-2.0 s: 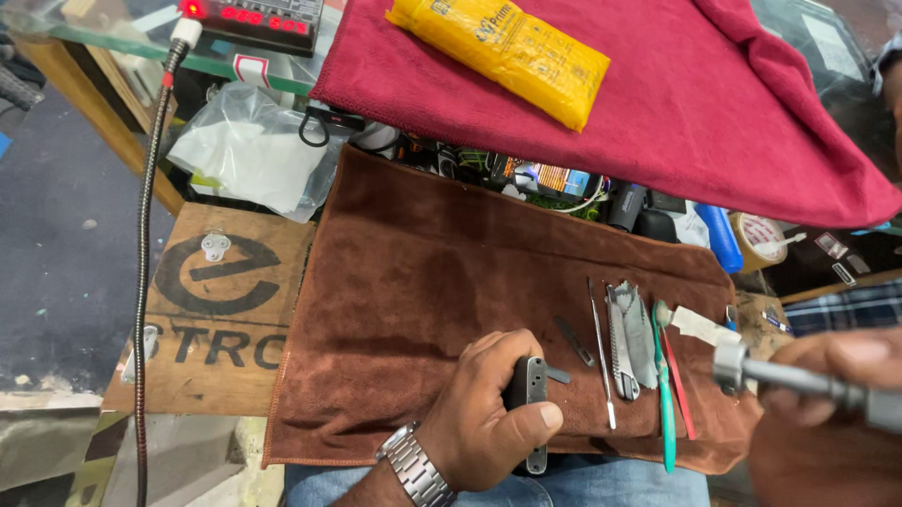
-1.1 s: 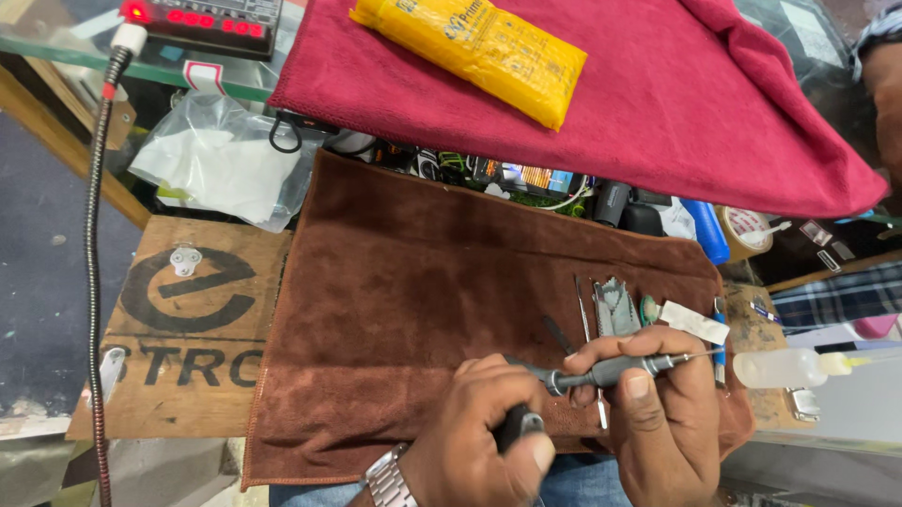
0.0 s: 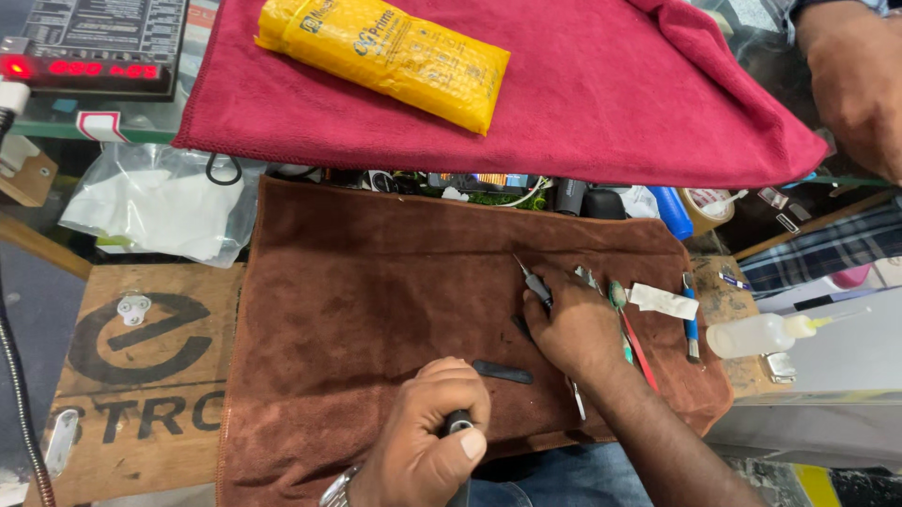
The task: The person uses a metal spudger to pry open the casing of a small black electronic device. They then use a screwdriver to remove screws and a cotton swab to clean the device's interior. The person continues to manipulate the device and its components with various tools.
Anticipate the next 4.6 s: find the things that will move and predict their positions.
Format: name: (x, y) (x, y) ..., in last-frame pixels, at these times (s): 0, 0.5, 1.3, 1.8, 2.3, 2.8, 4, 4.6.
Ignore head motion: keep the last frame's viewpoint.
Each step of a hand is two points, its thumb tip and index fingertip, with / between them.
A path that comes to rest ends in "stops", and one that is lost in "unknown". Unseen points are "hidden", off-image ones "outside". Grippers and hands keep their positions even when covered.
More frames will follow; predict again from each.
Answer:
small black electronic device: (458, 434) (455, 459) (474, 449) (477, 455) (483, 464) (499, 445) (458, 422) (455, 433)
double-ended metal spudger: (575, 393) (575, 393) (584, 366) (735, 496) outside outside (727, 420) (725, 384)
left hand: (478, 444)/(464, 439) (467, 420)/(456, 426) (499, 475)/(475, 441) (485, 460)/(479, 418) (456, 392)/(485, 422) (515, 460)/(493, 399) (482, 452)/(463, 393) (478, 457)/(464, 363)
right hand: (530, 295)/(540, 269) (604, 304)/(601, 291) (581, 383)/(582, 393) (595, 434)/(584, 431) (564, 455)/(574, 456) (528, 474)/(553, 473) (599, 401)/(567, 377) (562, 378)/(555, 366)

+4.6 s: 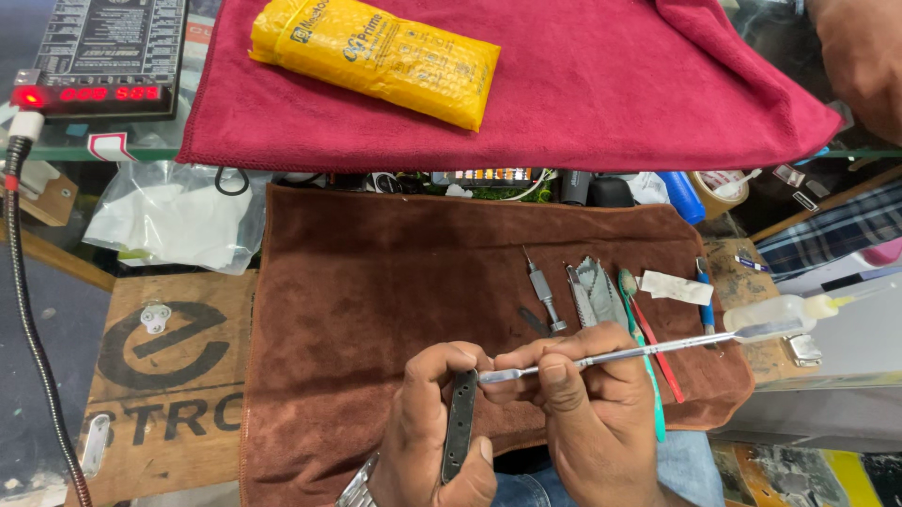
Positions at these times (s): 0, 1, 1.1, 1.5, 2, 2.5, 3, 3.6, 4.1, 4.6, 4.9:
small black electronic device: (459, 424) (473, 429) (472, 431) (476, 437) (471, 430) (467, 443) (475, 439) (473, 438) (465, 415) (481, 431) (482, 430)
double-ended metal spudger: (641, 351) (674, 373) (682, 379) (683, 356) (623, 330) (573, 329) (560, 345) (594, 333) (594, 352) (605, 351) (552, 346)
left hand: (484, 446)/(466, 356) (488, 458)/(476, 362) (485, 457)/(474, 366) (479, 460)/(479, 371) (476, 454)/(478, 366) (476, 455)/(479, 382) (480, 445)/(485, 369) (481, 454)/(481, 369) (476, 445)/(476, 358) (513, 466)/(477, 376) (514, 462)/(479, 368)
right hand: (561, 365)/(554, 354) (573, 374)/(569, 365) (564, 380)/(561, 369) (546, 380)/(550, 371) (565, 348)/(558, 348) (548, 336)/(539, 351) (545, 340)/(534, 349) (552, 339)/(553, 353) (530, 368)/(528, 377) (573, 365)/(545, 349) (525, 392)/(507, 368)

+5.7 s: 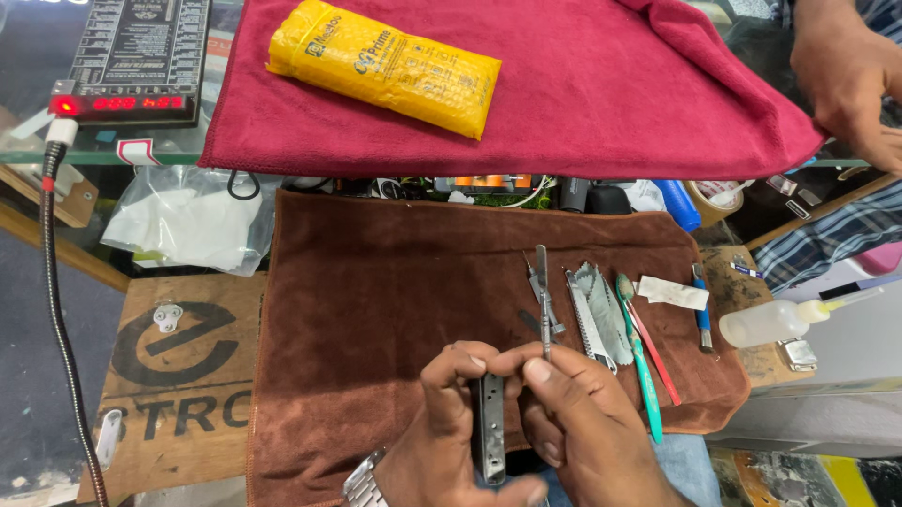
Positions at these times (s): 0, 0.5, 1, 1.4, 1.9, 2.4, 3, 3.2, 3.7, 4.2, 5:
small black electronic device: (490, 428) (497, 421) (500, 412) (506, 409) (513, 416) (519, 415) (512, 414) (513, 415) (511, 411) (520, 413) (512, 407)
double-ended metal spudger: (545, 338) (550, 330) (549, 329) (557, 321) (562, 327) (574, 329) (568, 328) (565, 353) (591, 408) (577, 408) (582, 395)
left hand: (533, 489)/(484, 369) (548, 479)/(494, 371) (522, 458)/(492, 351) (540, 467)/(501, 355) outside/(500, 348) (553, 496)/(507, 352) (549, 491)/(506, 353) (552, 492)/(507, 355) (551, 486)/(511, 349) (557, 488)/(521, 353) (546, 477)/(517, 351)
right hand: (537, 366)/(499, 368) (554, 351)/(502, 364) (559, 347)/(506, 357) (568, 336)/(516, 348) (539, 375)/(518, 358) (543, 374)/(526, 359) (569, 345)/(527, 334) (574, 367)/(551, 351) (588, 419)/(578, 406) (576, 425)/(552, 397) (529, 425)/(531, 387)

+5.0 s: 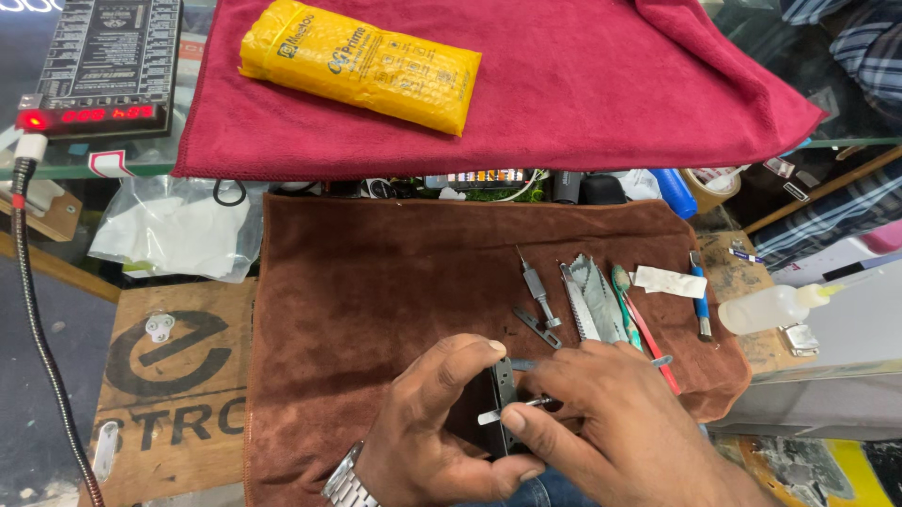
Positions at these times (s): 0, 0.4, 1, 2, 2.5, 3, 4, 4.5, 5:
small black electronic device: (496, 407) (492, 410) (492, 410) (490, 414) (497, 423) (493, 424) (486, 414) (473, 417) (478, 422)
double-ended metal spudger: (571, 392) (563, 392) (557, 397) (562, 394) (554, 422) (545, 452) (533, 449) (561, 379) (562, 377)
left hand: (534, 476)/(499, 350) (526, 480)/(485, 347) (530, 492)/(489, 351) (532, 491)/(493, 354) (561, 458)/(481, 379) (549, 434)/(451, 376) (526, 420)/(462, 366) (536, 459)/(444, 367) (544, 468)/(434, 365)
right hand: (518, 424)/(520, 385) (507, 434)/(503, 353) (510, 440)/(507, 371) (523, 441)/(528, 384) (523, 454)/(528, 404) (527, 459)/(523, 408) (518, 454)/(501, 400) (565, 389)/(538, 371) (569, 424)/(517, 366)

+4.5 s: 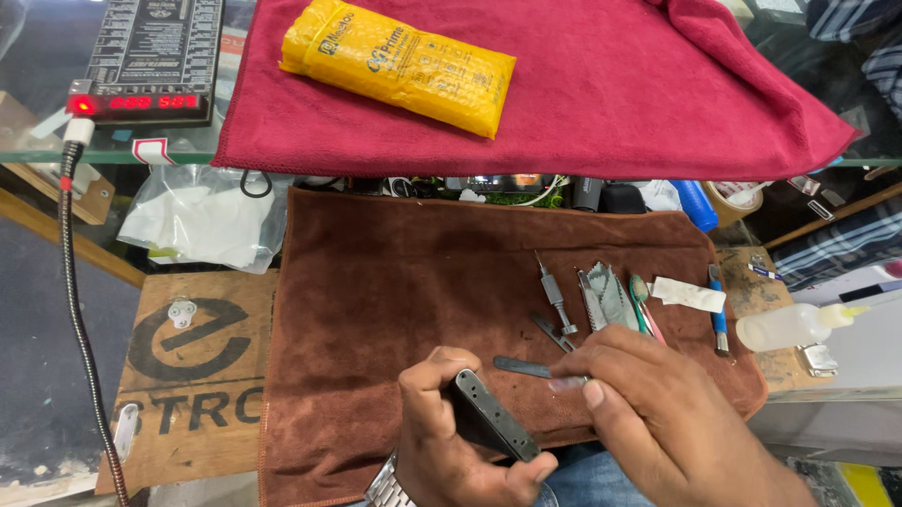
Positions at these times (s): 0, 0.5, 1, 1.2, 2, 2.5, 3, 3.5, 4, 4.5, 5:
double-ended metal spudger: (582, 382) (582, 380) (574, 383) (566, 374) (553, 365) (602, 366) (554, 454) (551, 463) (540, 454) (589, 366) (577, 378)
left hand: (555, 460)/(465, 363) (563, 470)/(456, 361) (559, 461)/(468, 365) (549, 454)/(466, 360) (533, 446)/(475, 363) (553, 454)/(481, 359) (554, 434)/(471, 359) (553, 443)/(457, 355) (522, 414)/(472, 360) (549, 446)/(467, 368) (551, 448)/(466, 369)
right hand: (587, 392)/(559, 373) (588, 428)/(538, 367) (572, 423)/(538, 397) (561, 416)/(526, 397) (547, 403)/(516, 383) (573, 396)/(560, 351) (530, 467)/(513, 385) (531, 462)/(517, 401) (522, 462)/(503, 396) (568, 369)/(577, 381) (550, 400)/(547, 395)

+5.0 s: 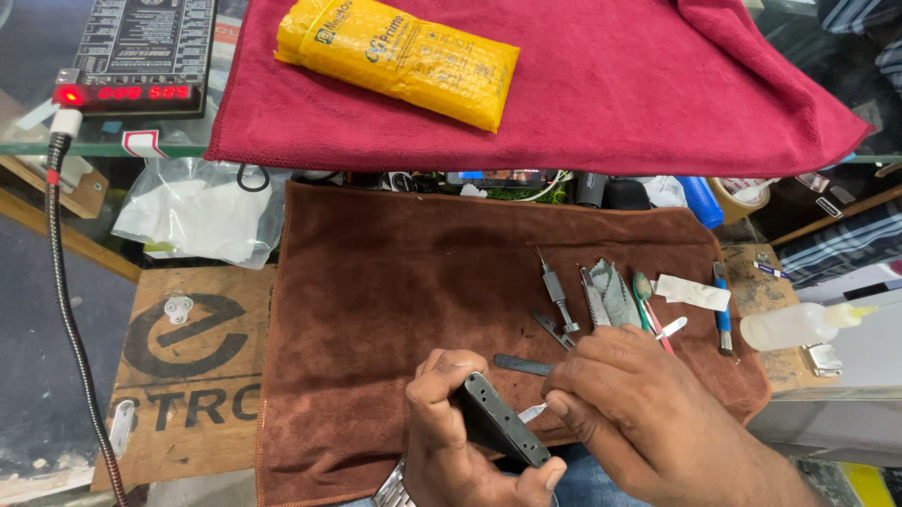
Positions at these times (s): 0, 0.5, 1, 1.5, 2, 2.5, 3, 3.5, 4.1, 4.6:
double-ended metal spudger: (585, 380) (565, 377) (555, 369) (554, 368) (551, 364) (551, 366) (522, 414) (568, 365) stops
left hand: (557, 452)/(471, 369) (549, 453)/(470, 367) (536, 441)/(470, 371) (538, 442)/(473, 379) (541, 447)/(474, 380) (537, 450)/(472, 376) (541, 458)/(469, 377) (540, 452)/(470, 371) (534, 447)/(471, 372) (510, 451)/(472, 376)
right hand: (557, 403)/(553, 396) (526, 426)/(511, 399) (515, 416)/(512, 396) (517, 418)/(509, 398) (514, 414)/(506, 394) (518, 420)/(515, 396) (531, 430)/(513, 413) (521, 429)/(518, 414) (514, 424)/(510, 407) (514, 422)/(512, 407)

